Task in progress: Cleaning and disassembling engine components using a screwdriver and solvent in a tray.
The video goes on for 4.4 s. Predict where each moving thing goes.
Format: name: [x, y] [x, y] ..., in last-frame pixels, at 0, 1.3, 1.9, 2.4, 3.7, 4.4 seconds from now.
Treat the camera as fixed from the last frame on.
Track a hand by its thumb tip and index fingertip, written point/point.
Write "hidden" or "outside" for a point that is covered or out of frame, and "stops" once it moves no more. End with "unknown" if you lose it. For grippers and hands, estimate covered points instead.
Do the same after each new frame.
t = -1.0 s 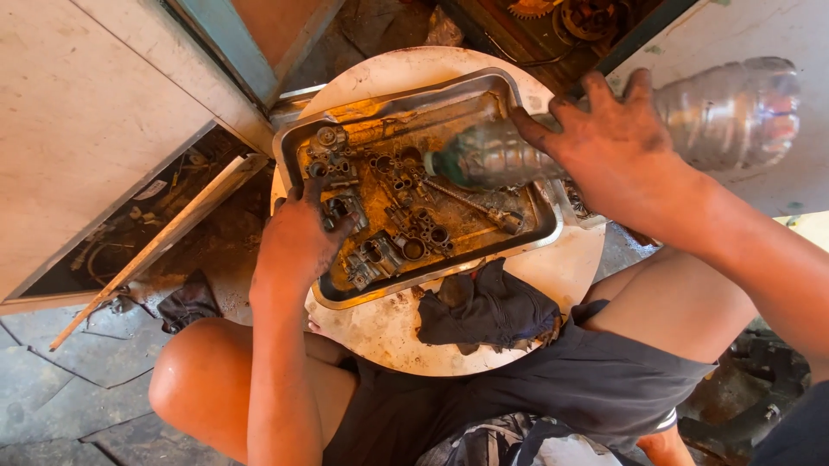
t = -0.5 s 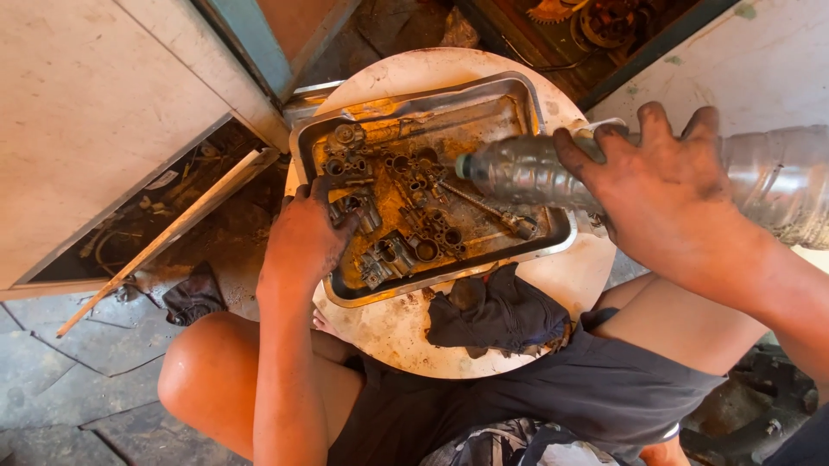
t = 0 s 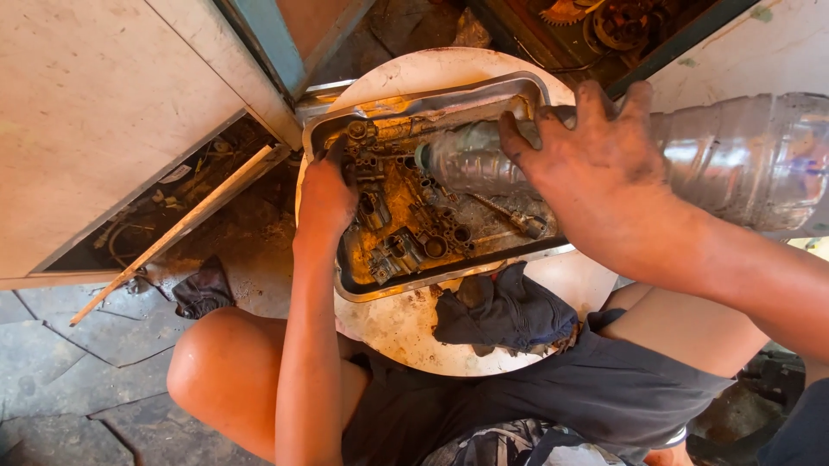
clear plastic bottle with green cap: [635, 162] [708, 252] [683, 200] [625, 170] [543, 65] [543, 65]
paintbrush with red-tipped handle: hidden hidden hidden hidden [682, 215] [766, 151]
grey metal carburetor body: [395, 255] [395, 255] [393, 254] [402, 246] [414, 248] [408, 252]
left hand: [347, 178]/[345, 149] [461, 250]/[475, 207] [469, 244]/[450, 215] [413, 242]/[414, 237] [397, 269]/[413, 229] [393, 289]/[380, 236]
right hand: [580, 197]/[509, 110] [690, 283]/[658, 192] [645, 244]/[602, 164] [612, 213]/[582, 130] [653, 180]/[681, 154] [796, 159]/[785, 141]

